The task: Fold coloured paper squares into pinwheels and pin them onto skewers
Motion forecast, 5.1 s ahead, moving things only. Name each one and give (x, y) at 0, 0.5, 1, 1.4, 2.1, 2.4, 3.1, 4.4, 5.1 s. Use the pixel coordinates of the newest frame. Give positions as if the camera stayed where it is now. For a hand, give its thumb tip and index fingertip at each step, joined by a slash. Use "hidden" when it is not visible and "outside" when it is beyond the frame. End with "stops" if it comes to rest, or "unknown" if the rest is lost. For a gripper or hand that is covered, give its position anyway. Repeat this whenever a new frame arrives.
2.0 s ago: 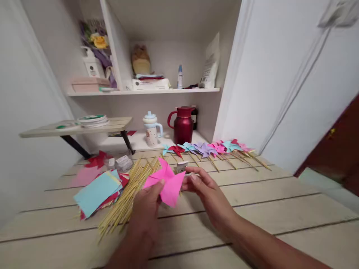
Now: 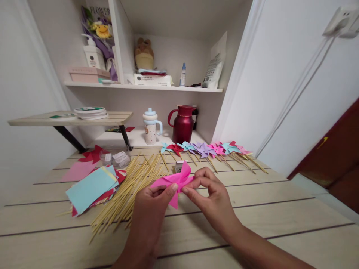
pink paper pinwheel: (177, 183) (178, 182) (179, 182) (178, 182) (181, 185) (181, 186) (186, 177) (182, 182) (170, 176)
left hand: (180, 184)/(178, 184) (180, 183)/(180, 189) (180, 183)/(180, 185) (181, 185)/(180, 191) (182, 187)/(179, 188) (182, 188)/(180, 189) (175, 177)/(173, 173) (185, 188)/(181, 190) (170, 179)/(168, 184)
right hand: (185, 187)/(190, 195) (185, 186)/(189, 193) (186, 184)/(190, 190) (185, 186)/(189, 191) (182, 193)/(180, 188) (182, 193)/(180, 188) (188, 181)/(186, 178) (184, 189)/(181, 185) (200, 171)/(196, 171)

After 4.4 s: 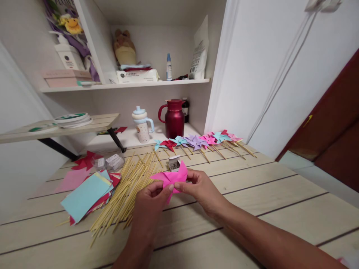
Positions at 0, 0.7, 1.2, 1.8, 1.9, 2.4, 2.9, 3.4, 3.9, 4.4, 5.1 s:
pink paper pinwheel: (173, 180) (161, 175) (166, 175) (161, 174) (161, 174) (155, 174) (156, 173) (163, 176) (163, 176) (162, 176) (165, 178)
left hand: (175, 185)/(172, 187) (161, 179)/(160, 183) (166, 180)/(164, 184) (162, 178)/(158, 178) (161, 178)/(157, 178) (156, 177)/(153, 175) (156, 177)/(154, 176) (163, 180)/(161, 179) (164, 180)/(162, 180) (164, 181)/(162, 179) (166, 182)/(165, 181)
right hand: (174, 186)/(171, 182) (190, 166)/(187, 166) (200, 195)/(198, 192) (196, 195)/(197, 197) (195, 192)/(196, 195) (191, 189)/(191, 186) (191, 187)/(192, 187) (202, 197)/(201, 193) (201, 197)/(200, 194) (202, 197)/(201, 197) (204, 197)/(202, 197)

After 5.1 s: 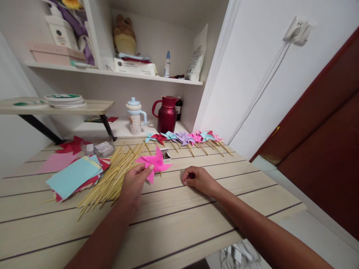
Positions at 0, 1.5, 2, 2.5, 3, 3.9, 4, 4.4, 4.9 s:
pink paper pinwheel: (154, 164) (151, 161) (153, 161) (155, 162) (156, 162) (160, 162) (160, 162) (161, 161) (163, 161)
right hand: (186, 184)/(185, 183) (153, 168)/(156, 169) (156, 168)/(158, 170) (158, 166)/(160, 170) (159, 167)/(161, 169) (160, 167)/(163, 169) (160, 167)/(164, 169) (160, 166)/(164, 168) (158, 166)/(169, 147)

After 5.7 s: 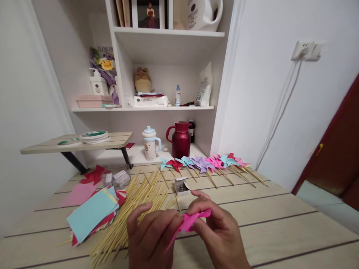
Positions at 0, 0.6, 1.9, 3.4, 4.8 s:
pink paper pinwheel: (188, 221) (188, 235) (185, 210) (182, 209) (188, 214)
left hand: (173, 220)/(183, 218) (174, 244)/(182, 227) (175, 211)/(178, 215) (176, 211)/(176, 210) (176, 220)/(184, 220)
right hand: (187, 215)/(190, 220) (189, 222)/(192, 218) (184, 211)/(187, 208) (182, 210)/(189, 207) (186, 210)/(186, 206)

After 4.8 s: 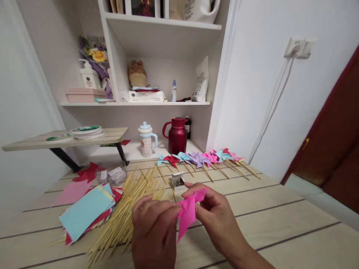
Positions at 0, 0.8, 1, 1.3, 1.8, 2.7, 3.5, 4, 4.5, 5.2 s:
pink paper pinwheel: (187, 207) (188, 213) (180, 202) (181, 200) (185, 204) (192, 223) (183, 201) (187, 201) (190, 211) (192, 221)
left hand: (175, 213)/(183, 212) (174, 217)/(185, 213) (173, 201)/(175, 203) (176, 201)/(176, 204) (175, 204)/(179, 207) (176, 225)/(187, 219) (178, 202)/(173, 195) (179, 206)/(183, 208) (174, 220)/(187, 219) (183, 233)/(189, 217)
right hand: (185, 203)/(184, 200) (186, 206)/(186, 209) (181, 203)/(184, 202) (183, 202)/(187, 203) (185, 203)/(186, 194) (199, 212)/(191, 218) (186, 200)/(187, 205) (188, 202)/(192, 210) (194, 207)/(191, 216) (208, 211)/(195, 217)

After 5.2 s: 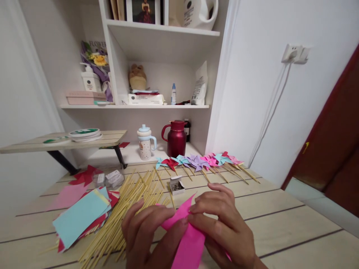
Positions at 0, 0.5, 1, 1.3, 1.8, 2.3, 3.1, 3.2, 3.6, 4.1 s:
pink paper pinwheel: (187, 228) (185, 225) (186, 228) (187, 227) (184, 205) (182, 208) (182, 213) (184, 223) (186, 227) (189, 225)
left hand: (178, 241)/(185, 224) (169, 234)/(180, 223) (168, 239)/(179, 227) (171, 232)/(180, 223) (178, 213)/(174, 201) (178, 211)/(175, 213) (176, 212)/(176, 214) (175, 214)/(177, 212) (171, 226)/(178, 218) (170, 234)/(180, 223)
right hand: (204, 218)/(190, 224) (198, 215)/(187, 219) (197, 218)/(188, 221) (192, 213)/(186, 221) (185, 209)/(190, 208) (183, 217)/(187, 214) (186, 210)/(183, 217) (193, 212)/(183, 217) (197, 217)/(183, 219) (195, 216)/(191, 213)

